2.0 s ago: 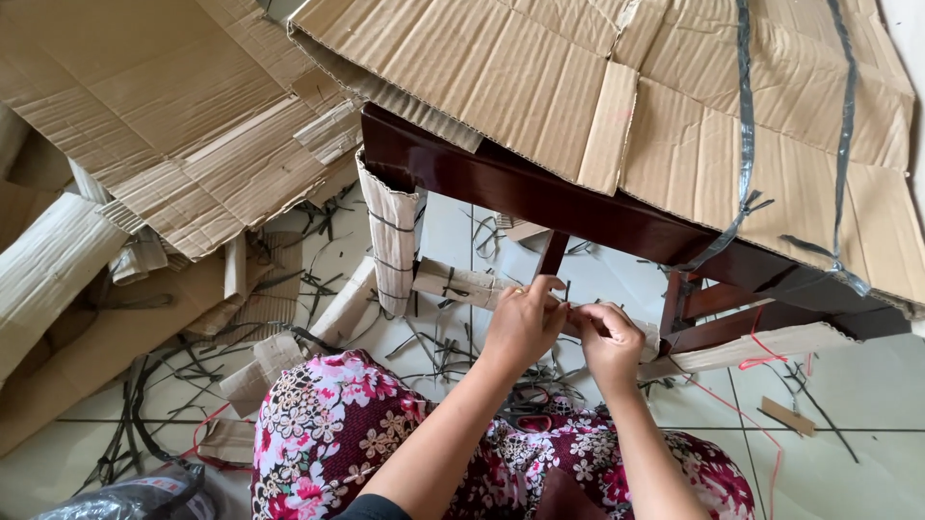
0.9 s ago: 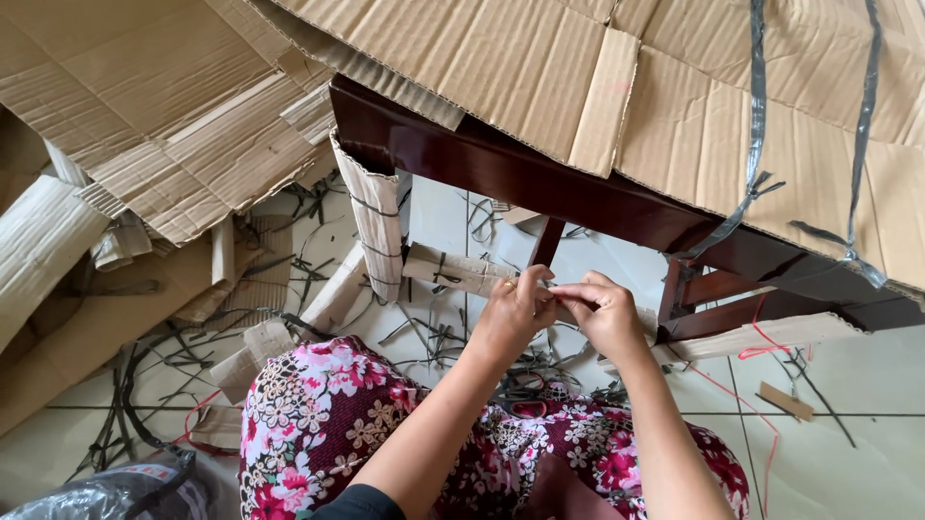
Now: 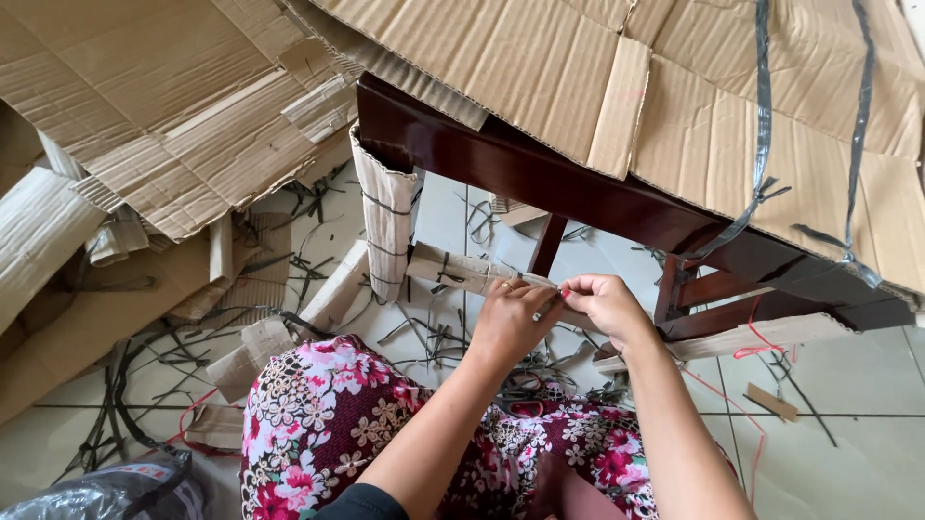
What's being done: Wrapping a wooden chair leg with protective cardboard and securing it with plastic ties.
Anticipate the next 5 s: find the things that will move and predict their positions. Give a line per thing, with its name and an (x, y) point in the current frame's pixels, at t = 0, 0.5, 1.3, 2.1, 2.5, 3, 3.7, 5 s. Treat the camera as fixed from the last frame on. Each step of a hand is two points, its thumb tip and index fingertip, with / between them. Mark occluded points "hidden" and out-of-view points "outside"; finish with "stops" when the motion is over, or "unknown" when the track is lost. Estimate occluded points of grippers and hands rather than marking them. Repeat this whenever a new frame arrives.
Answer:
black-handled scissors: (526, 390) (526, 390) (526, 390) (503, 369) (562, 411) (611, 406) (571, 365) (571, 369)
dark plastic tie: (559, 290) (561, 294) (559, 297) (559, 297) (559, 297) (572, 296) (544, 287) (534, 292)
left hand: (560, 300)/(556, 292) (550, 304)/(544, 305) (533, 458)/(510, 391) (512, 428)/(484, 416) (496, 376)/(492, 369) (584, 320)/(583, 306) (541, 297)/(544, 295) (524, 306)/(533, 306)
right hand: (571, 294)/(562, 291) (569, 298)/(568, 292) (531, 366)/(524, 358) (530, 391)/(528, 363) (564, 428)/(561, 416) (649, 448)/(583, 438) (607, 382)/(543, 396) (602, 386)/(557, 404)

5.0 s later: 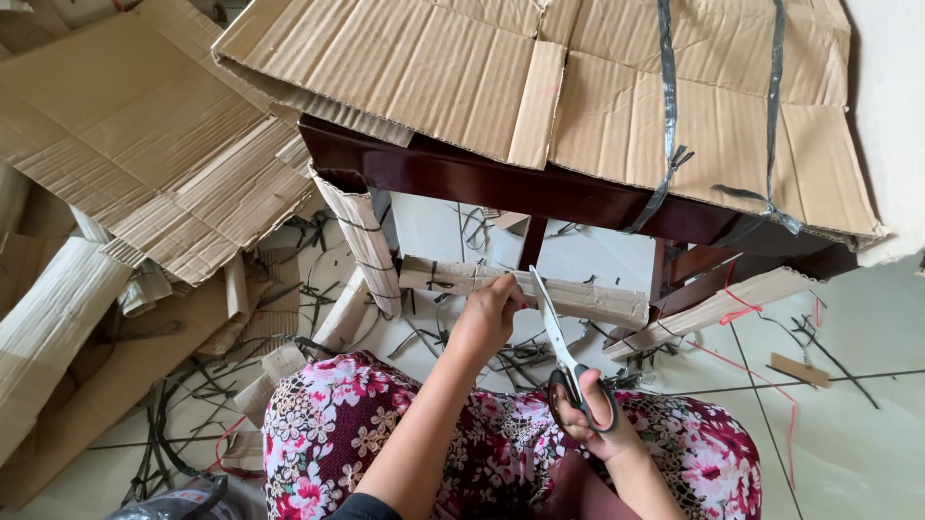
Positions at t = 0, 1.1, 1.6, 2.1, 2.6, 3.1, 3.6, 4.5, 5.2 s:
black-handled scissors: (568, 361) (571, 398) (530, 401) (520, 397) (511, 393) (501, 390) (501, 390) (501, 390) hidden
dark plastic tie: (520, 290) (546, 295) stops
dark plastic tie: hidden (502, 352) (533, 354) (579, 345) (597, 336) (594, 344) (592, 342) (604, 346) (612, 325)
left hand: (510, 304)/(517, 303) (480, 357)/(487, 353) (519, 351)/(523, 352) (568, 362)/(570, 357) (581, 373)/(586, 365) (582, 373)/(584, 365) (585, 358)/(568, 331) (603, 356)/(603, 360) (580, 361)/(583, 356)
right hand: (598, 373)/(560, 397) (572, 412)/(578, 411) (528, 387)/(529, 378) (582, 325)/(590, 329) (609, 297)/(610, 290) (582, 324)/(604, 287) (586, 328)/(606, 305) (584, 333)/(598, 311) (626, 347)/(616, 332)

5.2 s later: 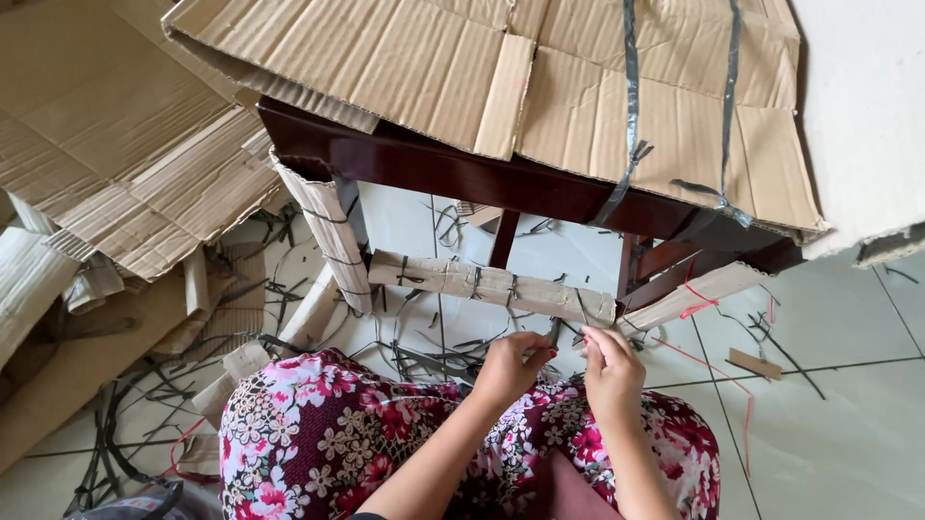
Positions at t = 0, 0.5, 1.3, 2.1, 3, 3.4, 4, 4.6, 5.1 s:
dark plastic tie: (578, 318) (583, 316) (576, 314) (583, 302) (580, 310) (570, 308) (572, 290) (572, 305) (575, 297)
left hand: (547, 354)/(550, 348) (566, 339)/(574, 331) (563, 322)/(562, 269) (567, 332)/(569, 272) (566, 333)/(568, 332) (564, 350)/(566, 352) (569, 298)/(565, 284) (568, 295)/(571, 293) (571, 298)/(574, 294)
right hand: (591, 339)/(582, 325) (586, 352)/(581, 330) (578, 343)/(569, 338) (583, 304)/(582, 308) (585, 310)/(593, 311) (578, 263)/(582, 278) (573, 260)/(577, 264) (590, 335)/(583, 320) (578, 308)/(574, 301)

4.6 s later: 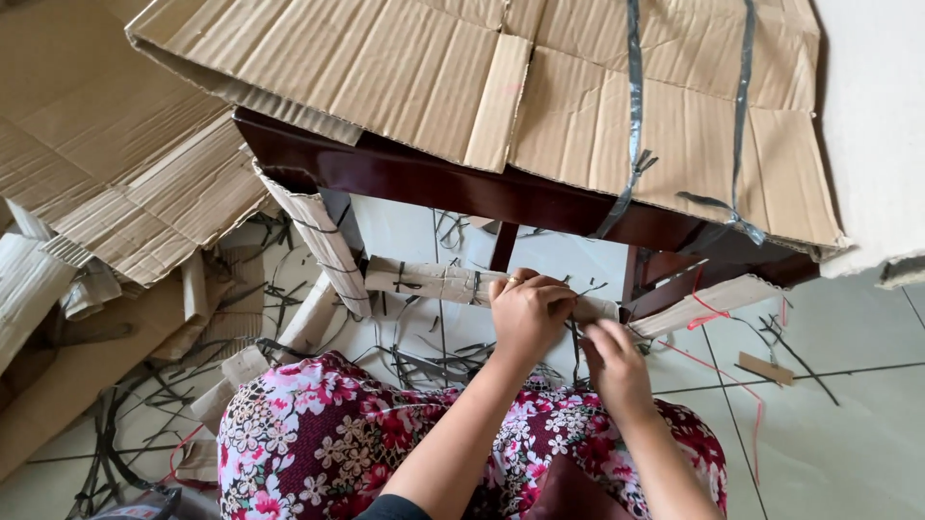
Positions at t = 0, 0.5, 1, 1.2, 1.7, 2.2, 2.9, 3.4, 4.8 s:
left hand: (570, 301)/(574, 299) (574, 305)/(577, 301) (572, 300)/(569, 295) (573, 303)/(569, 297) (573, 305)/(568, 303) (571, 306)/(568, 306) (554, 276)/(546, 279) (553, 394)/(548, 392) (556, 309)/(550, 305)
right hand: (595, 340)/(588, 325) (582, 314)/(577, 307) (580, 301)/(584, 300) (587, 305)/(601, 301) (585, 309)/(582, 302) (587, 314)/(577, 311) (590, 324)/(596, 327) (581, 332)/(595, 334) (611, 448)/(567, 462)

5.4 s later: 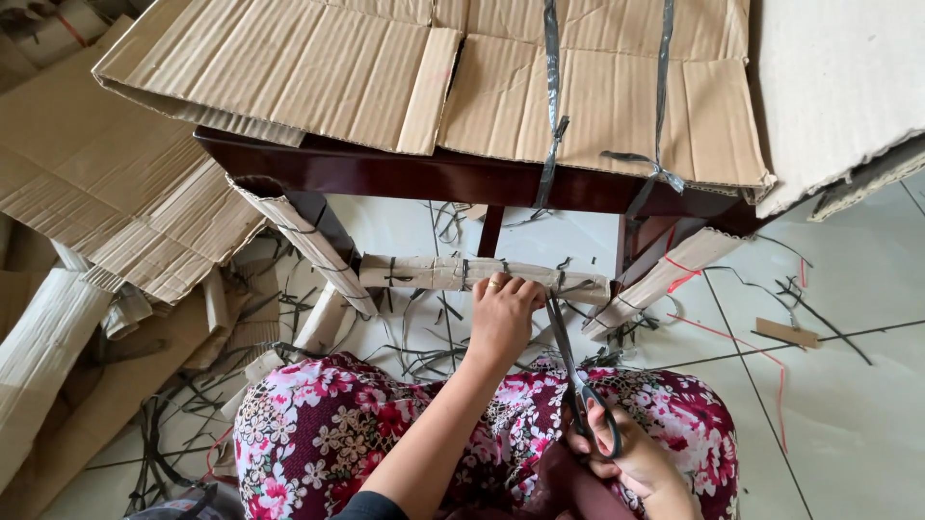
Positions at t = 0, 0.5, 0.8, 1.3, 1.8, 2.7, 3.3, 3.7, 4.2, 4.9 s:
black-handled scissors: (577, 383) (605, 386) (599, 394) (580, 377) (556, 395) (462, 354) (502, 381) (459, 376) hidden hidden
left hand: (537, 297)/(536, 297) (533, 311)/(540, 290) (557, 288)/(561, 282) (541, 297)/(548, 293) (482, 350)/(491, 340) (486, 420)/(482, 418) (481, 416)/(479, 418) (488, 421)/(485, 420) (462, 397)/(450, 377) (452, 384)/(437, 329)
right hand: (601, 404)/(585, 417) (629, 414)/(588, 418) (646, 433)/(578, 433) (615, 391)/(576, 414) (577, 409)/(578, 439) (479, 375)/(490, 370) (529, 391)/(521, 372) (458, 353)/(443, 335) (491, 376)/(485, 368) (563, 352)/(584, 345)

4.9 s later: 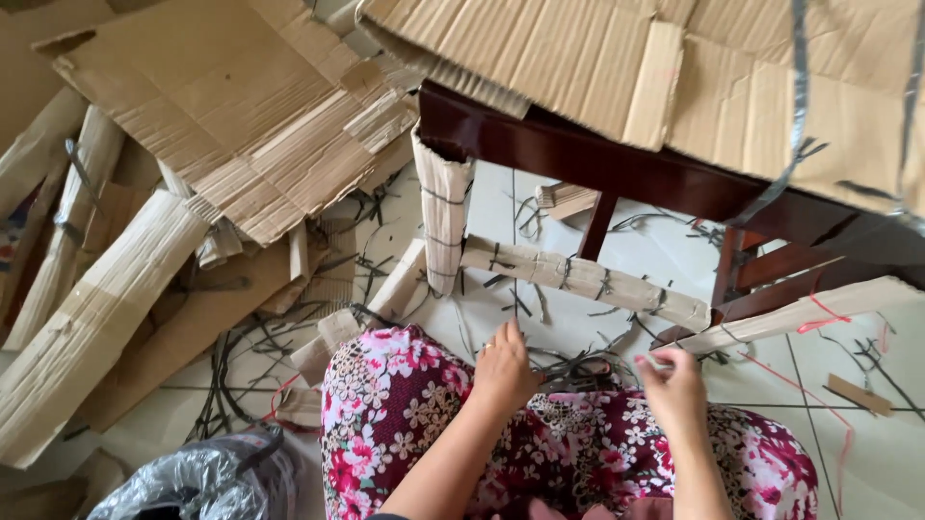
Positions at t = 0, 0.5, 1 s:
left hand: (519, 374)/(509, 317) (485, 290)/(425, 257) (466, 250)/(449, 234)
right hand: (638, 361)/(656, 357) (697, 337)/(735, 340) (712, 345)/(731, 342)

